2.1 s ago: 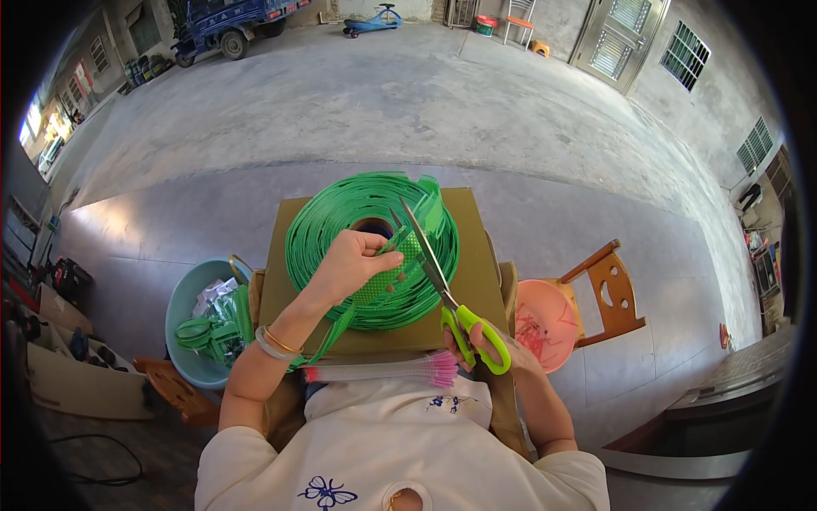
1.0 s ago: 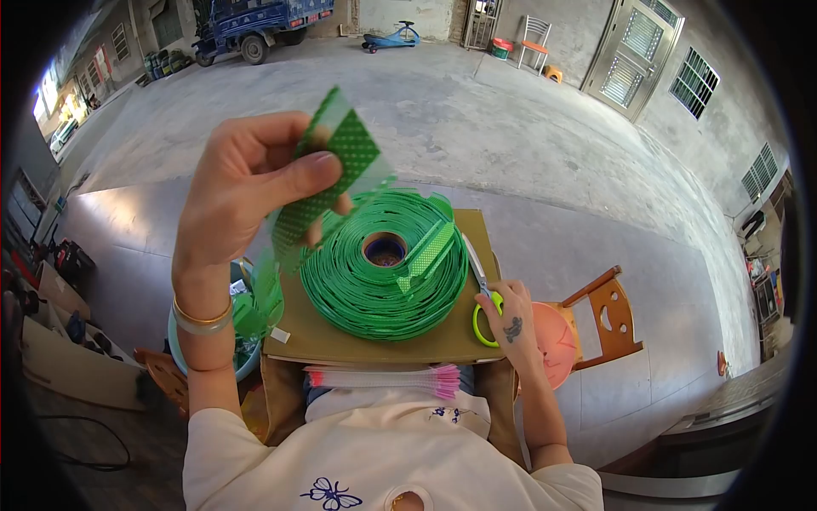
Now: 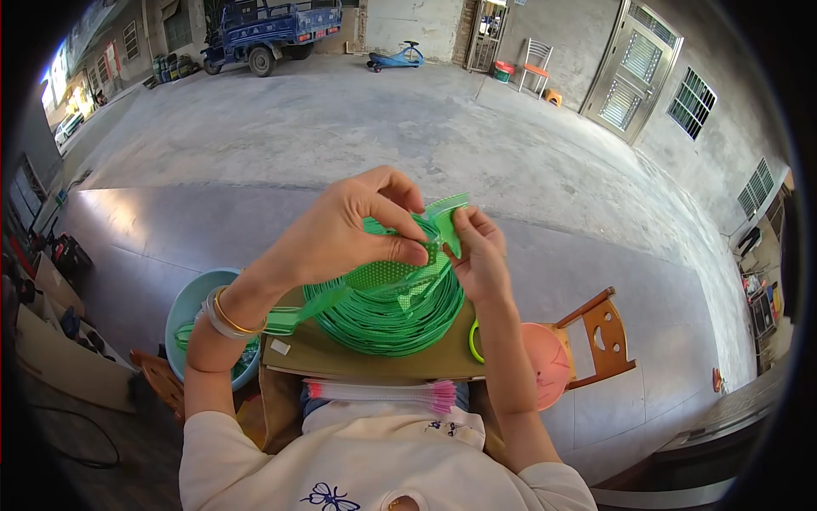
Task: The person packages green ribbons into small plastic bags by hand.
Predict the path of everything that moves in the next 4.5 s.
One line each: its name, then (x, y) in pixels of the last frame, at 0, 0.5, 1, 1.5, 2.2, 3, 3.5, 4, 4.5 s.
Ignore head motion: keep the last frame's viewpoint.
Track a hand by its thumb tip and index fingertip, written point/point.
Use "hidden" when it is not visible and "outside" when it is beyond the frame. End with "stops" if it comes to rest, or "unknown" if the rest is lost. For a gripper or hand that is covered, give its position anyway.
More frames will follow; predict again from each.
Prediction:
green dotted ribbon piece: (389, 266) (394, 261) (400, 261) (393, 264) (442, 234) (398, 240) (435, 258) (433, 250) (403, 255)
left hand: (414, 258)/(423, 241) (418, 235)/(422, 226) (425, 232)/(429, 225) (422, 224)/(416, 219) (333, 274)/(336, 274) (435, 180)/(429, 176) (359, 321)/(372, 309) (370, 299)/(382, 280) (430, 199)/(432, 194)
right hand: (461, 208)/(455, 216) (443, 243)/(392, 220) (409, 279)/(365, 233) (383, 249)/(363, 248) (539, 194)/(526, 177) (451, 201)/(376, 207) (516, 184)/(508, 180) (466, 203)/(452, 203) (449, 215)/(379, 222)

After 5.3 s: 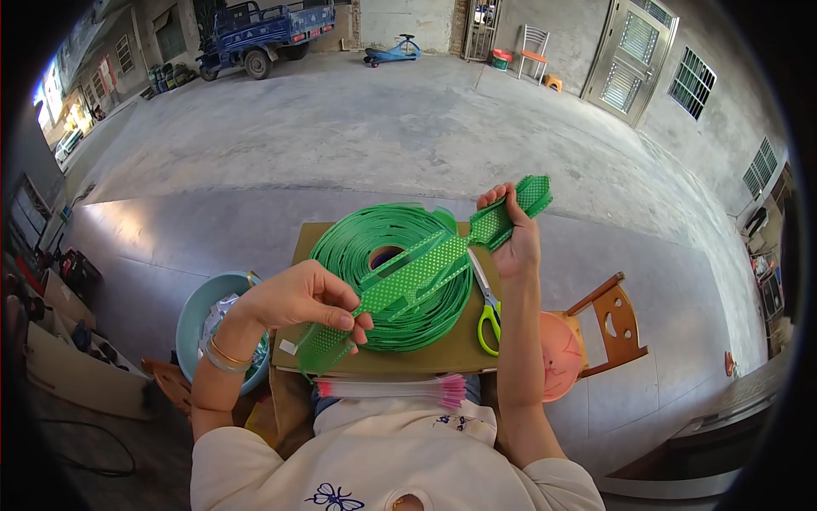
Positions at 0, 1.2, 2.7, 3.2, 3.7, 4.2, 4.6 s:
green dotted ribbon piece: (440, 258) (401, 293) (391, 279) (400, 310) (441, 269) (434, 284) (436, 284)
left hand: (353, 327)/(364, 325) (397, 242)/(401, 236) (399, 258)/(395, 263) (387, 283)/(404, 250) (399, 300)/(419, 287) (403, 315)/(417, 313) (407, 314)/(415, 309)
right hand: (517, 190)/(509, 188) (385, 291)/(366, 290) (411, 280)/(411, 277) (397, 299)/(386, 289) (451, 248)/(423, 245) (441, 263)/(412, 255) (440, 263)/(407, 255)

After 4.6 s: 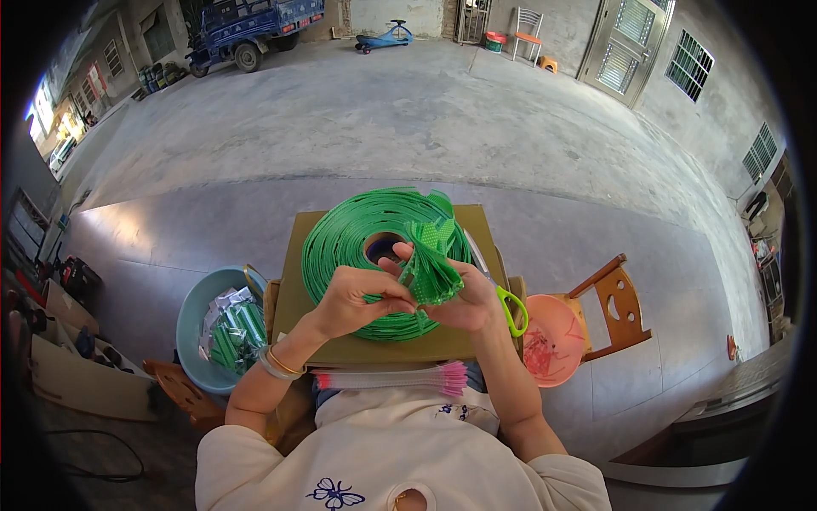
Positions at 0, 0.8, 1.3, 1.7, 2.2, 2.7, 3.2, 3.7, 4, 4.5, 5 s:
green dotted ribbon piece: (430, 271) (438, 268) (458, 249) (451, 251) (395, 281) (443, 242) (438, 246) (440, 259) (440, 250) (432, 259) (394, 281)
clear plastic bag with white header: hidden hidden hidden hidden hidden hidden hidden (369, 242) (406, 261) (367, 242) (354, 235)
left hand: (402, 302)/(410, 298) (407, 293)/(403, 292) (406, 280)/(411, 266) (425, 297)/(424, 285) (374, 273)/(374, 258) (393, 375)/(393, 367) (389, 369)/(391, 367) (345, 240)/(355, 242) (380, 287)/(392, 253) (359, 259)/(362, 235) (365, 270)/(368, 230)
right hand: (434, 248)/(400, 241) (453, 245)/(419, 234) (456, 242)/(438, 237) (447, 249)/(429, 234) (403, 297)/(404, 299) (442, 256)/(429, 264) (437, 254)/(426, 266) (441, 262)/(415, 263) (437, 246)/(426, 252) (430, 254)/(415, 266) (390, 277)/(380, 291)

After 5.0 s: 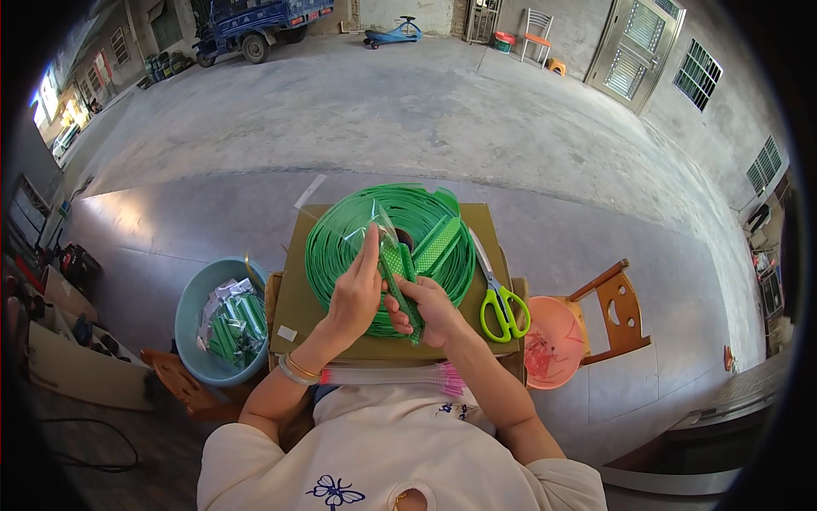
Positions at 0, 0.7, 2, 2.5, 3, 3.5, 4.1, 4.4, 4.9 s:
green dotted ribbon piece: (400, 277) (399, 276) (368, 254) (364, 250) (357, 263) (365, 257) (363, 256) (366, 258) (377, 260)
clear plastic bag with white header: (361, 230) (379, 228) (361, 246) (359, 242) (353, 259) (362, 255) (360, 254) (365, 255) (376, 258)
left hand: (370, 265)/(376, 225) (368, 273)/(387, 260) (390, 302)/(395, 254) (386, 288)/(364, 246) (332, 216)/(342, 221) (397, 308)/(405, 312) (388, 298)/(402, 306) (388, 297)/(401, 306) (391, 302)/(399, 316)
right hand: (396, 274)/(385, 287) (391, 278)/(383, 290) (390, 298)/(390, 276) (382, 315)/(388, 269) (384, 346)/(385, 285) (376, 312)/(387, 266) (403, 306)/(402, 295) (404, 309)/(406, 301) (537, 253)/(537, 257)

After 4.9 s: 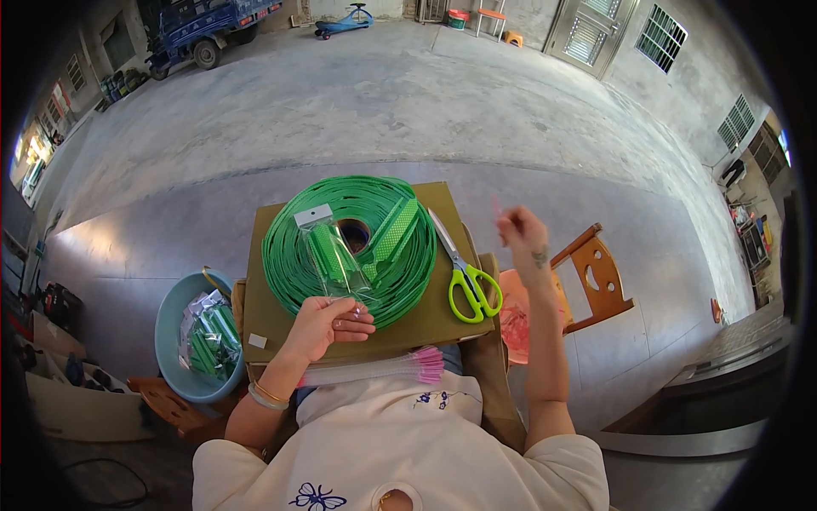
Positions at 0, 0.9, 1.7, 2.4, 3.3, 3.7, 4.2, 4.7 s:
green dotted ribbon piece: (331, 255) hidden (327, 259) (337, 271) (343, 282) (344, 281) (344, 283) (344, 274)
clear plastic bag with white header: (329, 253) hidden (327, 257) (337, 269) (341, 275) (342, 275) (341, 275) (342, 260)
right hand: (498, 228)/(499, 231) (510, 316)/(511, 319) (534, 247)/(539, 248) (365, 314)/(359, 290) (370, 318)/(376, 323) (371, 318)/(380, 319) (372, 317)/(370, 308) (366, 303)/(367, 307)

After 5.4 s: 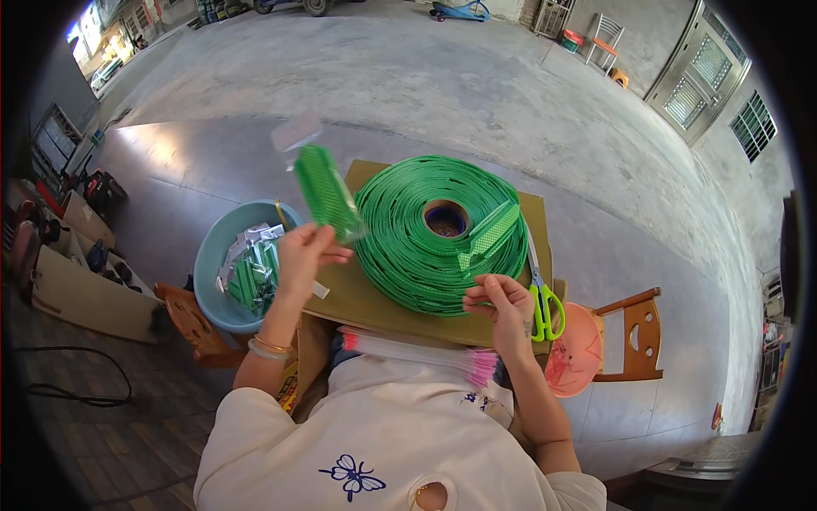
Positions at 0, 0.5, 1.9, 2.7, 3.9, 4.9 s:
green-handled scissors: (537, 285) (537, 285) (537, 285) (537, 285) (559, 286) (501, 293)
large green ribbon roll: (440, 233) (440, 233) (444, 234) (444, 234) (457, 234) (458, 233)
left hand: (330, 226)/(332, 238) (296, 226)/(290, 211) (376, 295)/(363, 286) (337, 294)/(321, 273) (469, 193)/(468, 204) (473, 227)/(473, 230)
right hand: (491, 278)/(477, 280) (532, 281)/(525, 285) (530, 307)/(550, 299) (527, 307)/(551, 306) (582, 318)/(542, 308) (523, 329)/(498, 333)

